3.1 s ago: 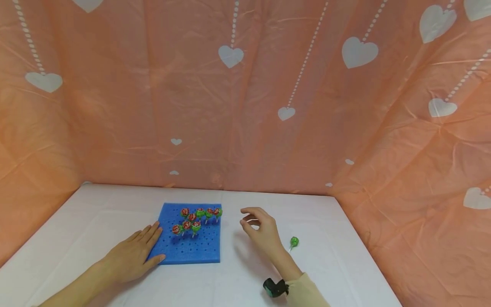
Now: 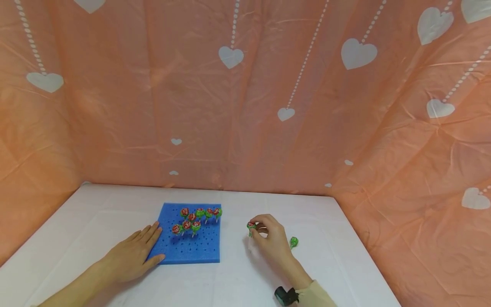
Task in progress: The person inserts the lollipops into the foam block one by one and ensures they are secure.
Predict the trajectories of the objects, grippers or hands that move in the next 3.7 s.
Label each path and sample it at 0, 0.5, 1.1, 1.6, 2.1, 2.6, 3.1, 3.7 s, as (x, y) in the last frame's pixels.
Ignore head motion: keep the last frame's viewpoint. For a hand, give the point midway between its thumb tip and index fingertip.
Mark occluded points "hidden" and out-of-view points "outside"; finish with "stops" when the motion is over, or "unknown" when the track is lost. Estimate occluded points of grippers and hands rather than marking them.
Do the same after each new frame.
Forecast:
green-wrapped lollipop: (252, 228) (234, 227) (218, 226) (210, 223) (208, 223) (208, 224) (205, 228) (205, 228)
right hand: (247, 228) (231, 228) (215, 225) (209, 222) (206, 224) stops

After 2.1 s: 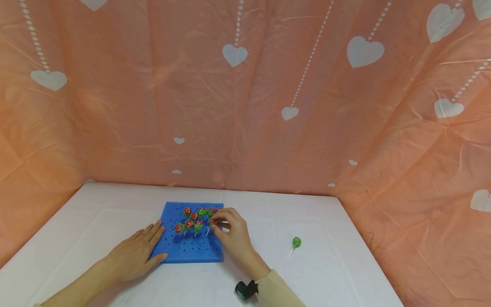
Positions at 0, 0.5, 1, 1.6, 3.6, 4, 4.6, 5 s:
right hand: (208, 223) (207, 223) (203, 226) (205, 224) (290, 230) (298, 235) (293, 239) (293, 239)

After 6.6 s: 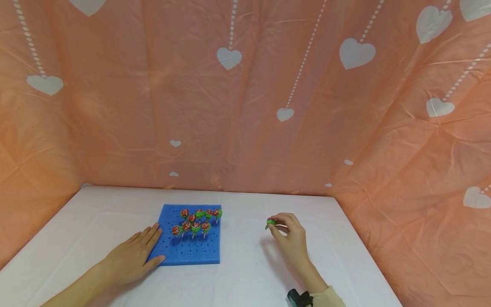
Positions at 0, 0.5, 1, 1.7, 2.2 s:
green-wrapped lollipop: (270, 223) (253, 222) (237, 222) (224, 223) (221, 224)
right hand: (267, 223) (250, 221) (234, 221) (220, 223) (217, 223)

